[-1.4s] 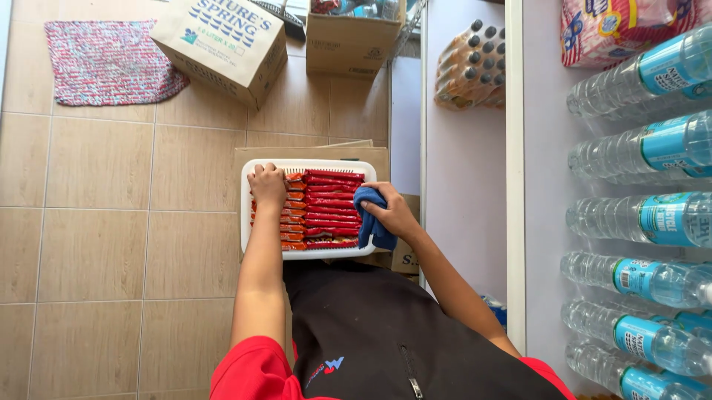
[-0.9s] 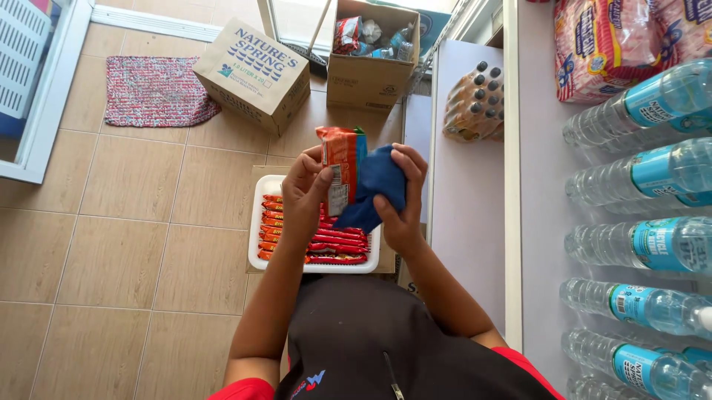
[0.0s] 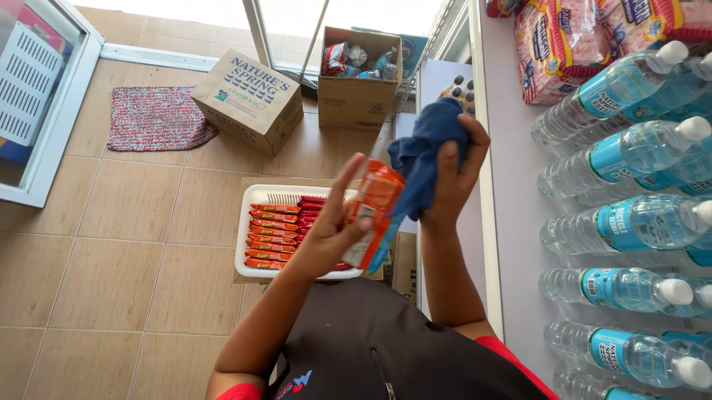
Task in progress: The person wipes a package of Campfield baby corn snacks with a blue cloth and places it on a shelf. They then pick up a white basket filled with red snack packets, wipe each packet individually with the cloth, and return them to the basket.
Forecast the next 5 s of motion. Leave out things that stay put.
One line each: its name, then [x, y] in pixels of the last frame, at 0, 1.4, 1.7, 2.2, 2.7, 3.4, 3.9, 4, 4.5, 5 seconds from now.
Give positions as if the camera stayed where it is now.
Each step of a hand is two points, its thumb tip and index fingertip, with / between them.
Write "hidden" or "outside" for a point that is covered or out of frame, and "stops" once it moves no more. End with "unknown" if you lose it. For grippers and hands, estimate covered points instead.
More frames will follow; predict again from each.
blue cloth: [426, 153] [438, 167] [404, 221] [410, 208] [347, 224] [351, 212] [342, 230] [344, 235] [348, 243] [341, 243]
orange Bravo snack packet: [374, 214] [394, 235] [364, 202] [380, 220] [322, 175] [291, 181] [260, 154] [280, 176] [297, 185] [289, 172]
left hand: [370, 225]/[356, 162] [405, 235]/[414, 189] [335, 181]/[332, 132] [370, 214]/[393, 166] [303, 196]/[314, 131] [276, 203]/[286, 174] [289, 205]/[286, 196] [299, 218]/[299, 209] [310, 226]/[309, 221] [290, 223]/[289, 219]
right hand: [448, 144]/[459, 118] [441, 173]/[469, 142] [391, 245]/[414, 189] [394, 234]/[419, 200] [332, 258]/[339, 225] [337, 225]/[356, 182] [334, 239]/[334, 211] [337, 243]/[334, 217] [343, 253]/[338, 229] [337, 254]/[330, 230]

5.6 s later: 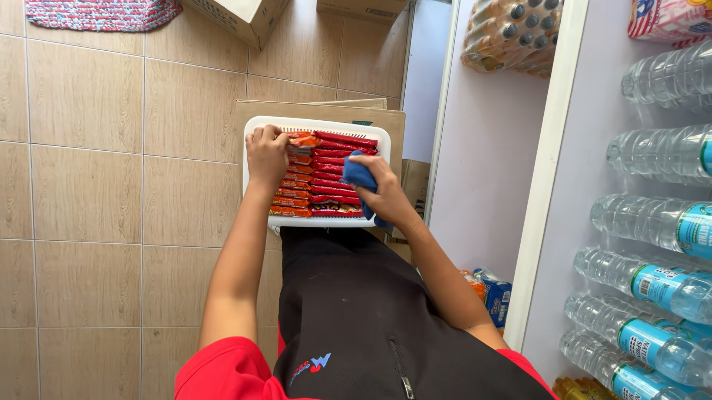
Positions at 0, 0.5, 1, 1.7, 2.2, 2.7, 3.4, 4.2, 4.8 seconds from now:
blue cloth: [359, 178] [350, 221] [521, 153] [393, 270] [534, 181] [490, 330] [528, 264] [404, 299] [430, 246]
orange Bravo snack packet: [299, 141] [421, 367] hidden outside outside outside outside outside outside
left hand: [283, 142]/[285, 145] [323, 173]/[317, 110] [417, 265]/[399, 169] [342, 328]/[331, 117] [464, 279]/[474, 185] outside/[416, 176] [483, 336]/[495, 203] outside/[409, 170] [302, 317]/[416, 151]
right hand: [351, 189]/[347, 159] [325, 279]/[327, 222] [548, 172]/[588, 86] [369, 315]/[387, 271] [518, 209]/[613, 142] [461, 375]/[524, 298] [491, 303]/[572, 236] [365, 335]/[412, 303] [404, 261]/[433, 160]

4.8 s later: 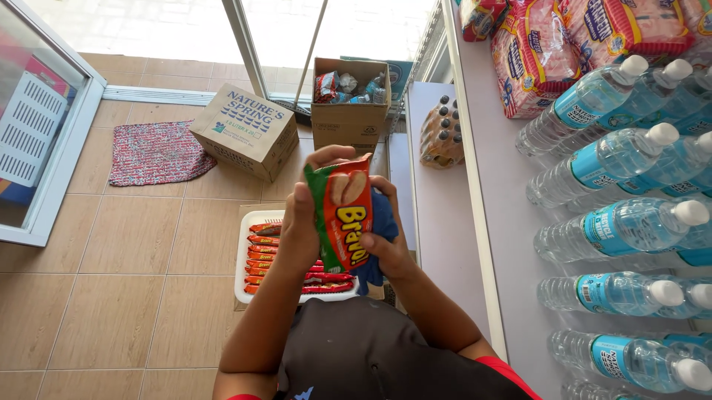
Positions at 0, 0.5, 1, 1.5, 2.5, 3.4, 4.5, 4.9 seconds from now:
blue cloth: [380, 231] [366, 236] [387, 208] [422, 203] [374, 244] [412, 186] [337, 242] [335, 242]
orange Bravo snack packet: [342, 214] [355, 184] [371, 194] [391, 219] [344, 213] [383, 233] [268, 184] [281, 181]
left hand: [292, 190]/[347, 149] [333, 215]/[338, 150] [388, 253]/[365, 163] [373, 213]/[361, 159] [302, 186]/[343, 150] [400, 257]/[385, 185] [290, 237]/[294, 235] [289, 238]/[291, 239]
right hand: [363, 238]/[374, 179] [354, 289]/[358, 245] [371, 231]/[385, 199] [438, 208]/[443, 167] [359, 242]/[364, 191] [407, 190]/[422, 162] [325, 240]/[331, 219] [324, 244]/[330, 224]

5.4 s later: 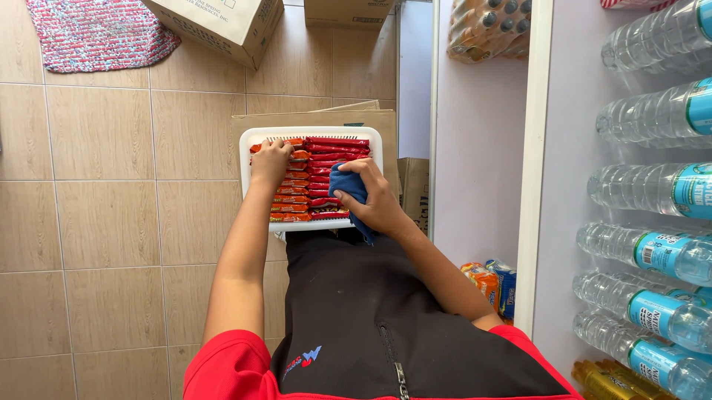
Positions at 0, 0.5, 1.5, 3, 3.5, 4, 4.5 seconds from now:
blue cloth: [348, 189] [349, 186] [343, 190] [414, 225] [445, 308] [386, 290] [477, 256]
orange Bravo snack packet: [294, 156] [292, 143] [241, 274] stops
orange Bravo snack packet: [296, 167] [296, 167] [292, 159] outside hidden hidden outside
left hand: [282, 153]/[286, 150] [268, 158]/[265, 144] [274, 156]/[275, 156] [404, 257]/[392, 172] [358, 245]/[334, 165] [351, 300]/[328, 178] [419, 285]/[414, 205]
right hand: [335, 193]/[338, 169] [337, 189]/[340, 165] [333, 197]/[334, 175] [392, 263]/[412, 218] [404, 341]/[461, 275] [355, 309]/[381, 279] [465, 270]/[516, 231]

